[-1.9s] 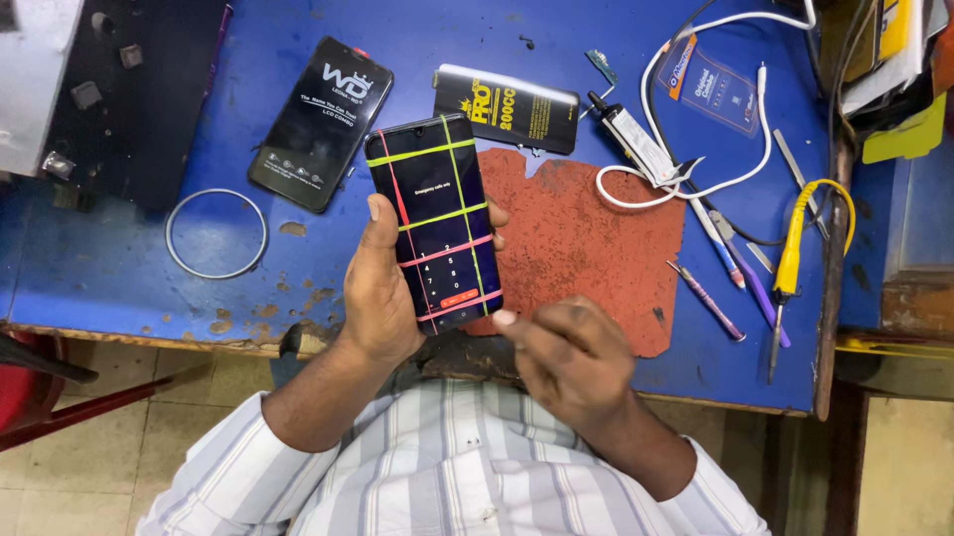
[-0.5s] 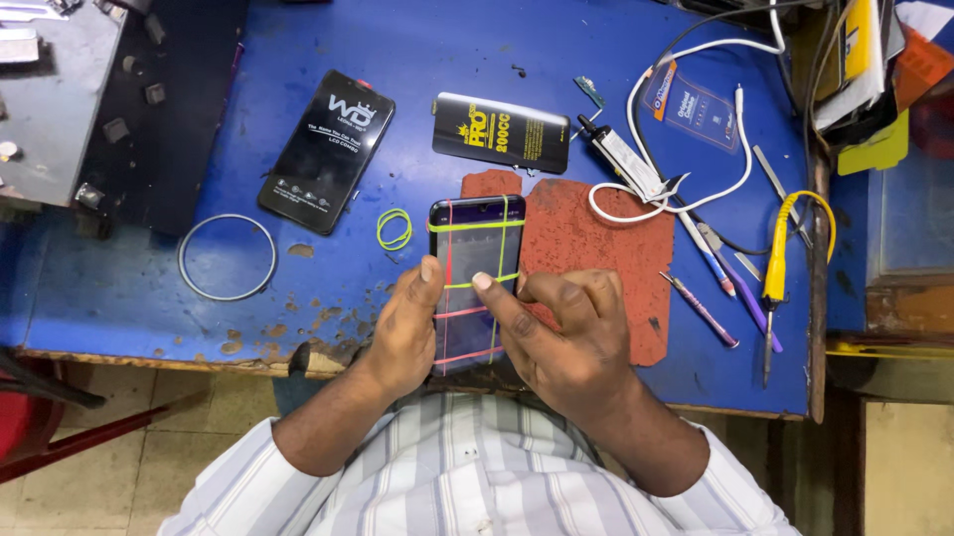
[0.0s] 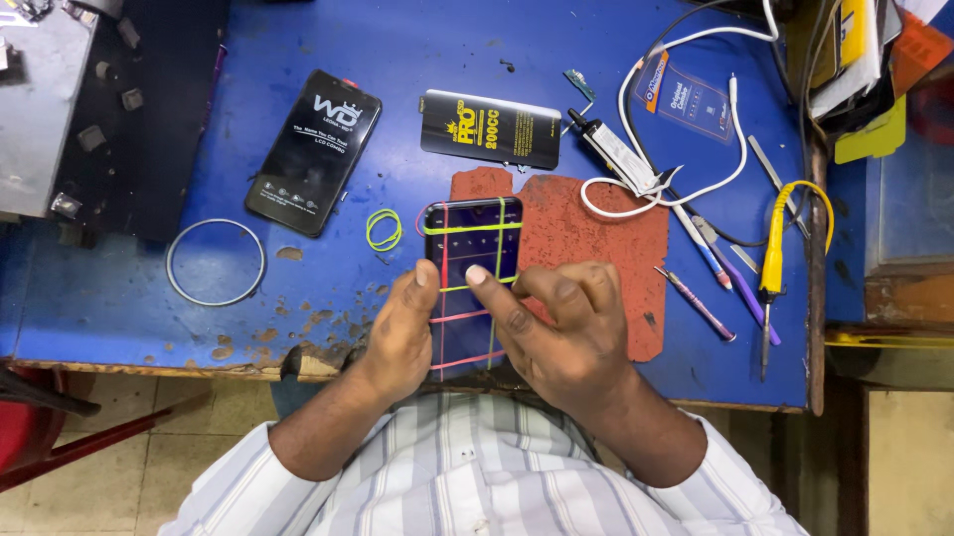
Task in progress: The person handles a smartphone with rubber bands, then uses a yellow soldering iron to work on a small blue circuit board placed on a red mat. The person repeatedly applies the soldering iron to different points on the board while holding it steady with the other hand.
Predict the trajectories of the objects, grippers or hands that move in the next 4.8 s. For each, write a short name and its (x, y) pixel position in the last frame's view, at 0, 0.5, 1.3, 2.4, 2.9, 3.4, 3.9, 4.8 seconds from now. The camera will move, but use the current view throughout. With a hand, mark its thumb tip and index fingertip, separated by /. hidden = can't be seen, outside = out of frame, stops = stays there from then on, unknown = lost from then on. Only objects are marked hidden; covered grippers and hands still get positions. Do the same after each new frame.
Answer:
smartphone wrapped in rubber bands: (471, 286) (449, 266) (468, 284) (471, 294) (432, 259) (464, 278) (441, 266) (433, 272)
left hand: (420, 267)/(485, 276) (389, 244)/(479, 240) (399, 249)/(493, 247) (410, 261)/(502, 262) (355, 233)/(460, 217) (408, 277)/(511, 247) (348, 245)/(457, 200) (330, 229)/(422, 158)
right hand: (494, 300)/(474, 273) (553, 306)/(537, 290) (485, 331)/(478, 293) (561, 287)/(552, 225) (531, 301)/(532, 278) (464, 307)/(458, 286) (520, 265)/(457, 268) (503, 273)/(445, 274)

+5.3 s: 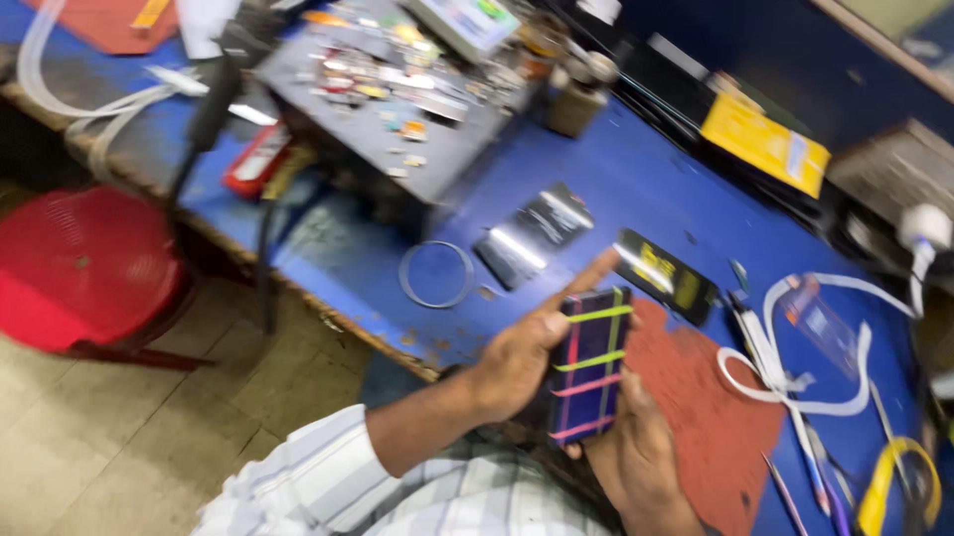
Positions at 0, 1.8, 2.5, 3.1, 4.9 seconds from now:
smartphone wrapped in rubber bands: (589, 365) (684, 315) (558, 285) (585, 294) hidden
white charging cable: (97, 112) hidden (240, 231) (230, 238) hidden
right hand: (640, 377)/(587, 360) (662, 351)/(675, 305) (557, 321)/(547, 296) (544, 329)/(570, 291) (604, 427)/(609, 412)

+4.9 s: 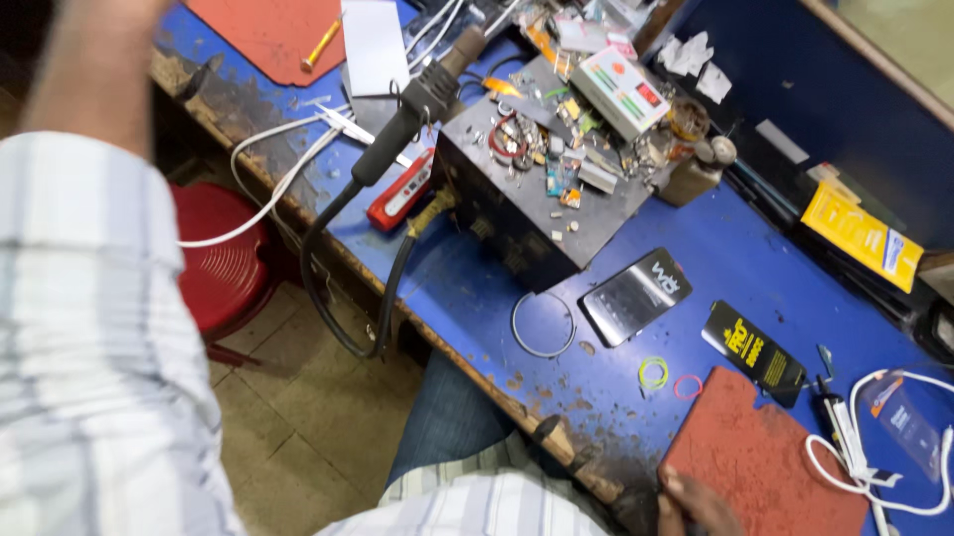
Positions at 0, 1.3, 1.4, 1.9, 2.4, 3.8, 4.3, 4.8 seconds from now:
small blue circuit board: (824, 357) (824, 357) (824, 357) (824, 357) (754, 377) (746, 449) (741, 447) (738, 449)
black screen protector with yellow PRO print: (754, 353) (754, 353) (754, 353) (767, 352) (784, 277) stops
right hand: (662, 490)/(670, 476) (819, 502)/(828, 501) (892, 521)/(905, 517) outside outside outside stops

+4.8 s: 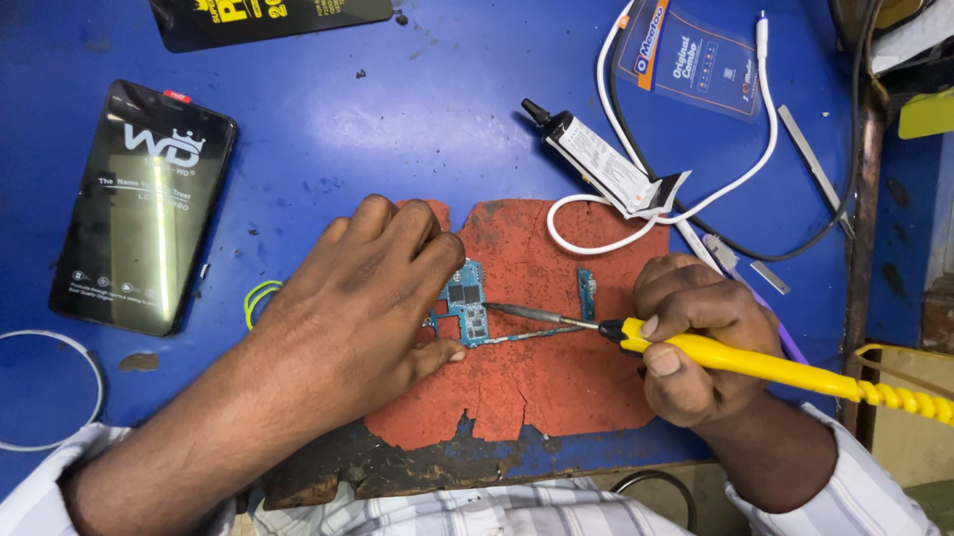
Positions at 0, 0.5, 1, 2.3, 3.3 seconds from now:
right hand: (654, 345)/(664, 320) (624, 322)/(636, 308) (595, 315)/(612, 310) (616, 312)/(627, 304) (620, 319)/(631, 308)

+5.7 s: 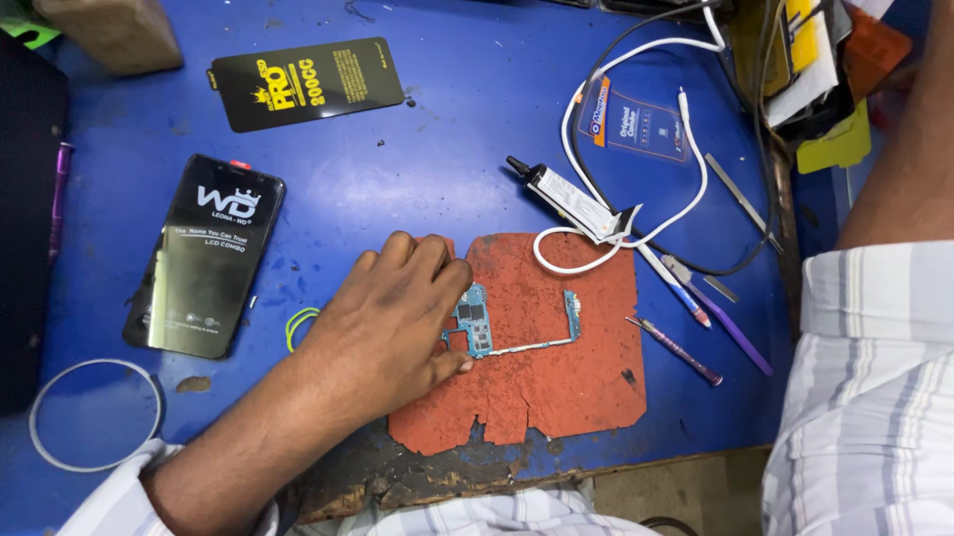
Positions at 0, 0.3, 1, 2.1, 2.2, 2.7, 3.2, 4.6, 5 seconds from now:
yellow soldering iron: hidden (929, 7) (675, 260) (661, 313) (663, 312) (659, 306) (656, 305) (650, 306) (649, 308)
right hand: outside/(825, 5) outside (643, 266)/(668, 242) (612, 312)/(621, 296) (611, 311)/(618, 299) (607, 306)/(613, 294) (604, 306)/(608, 295) stops

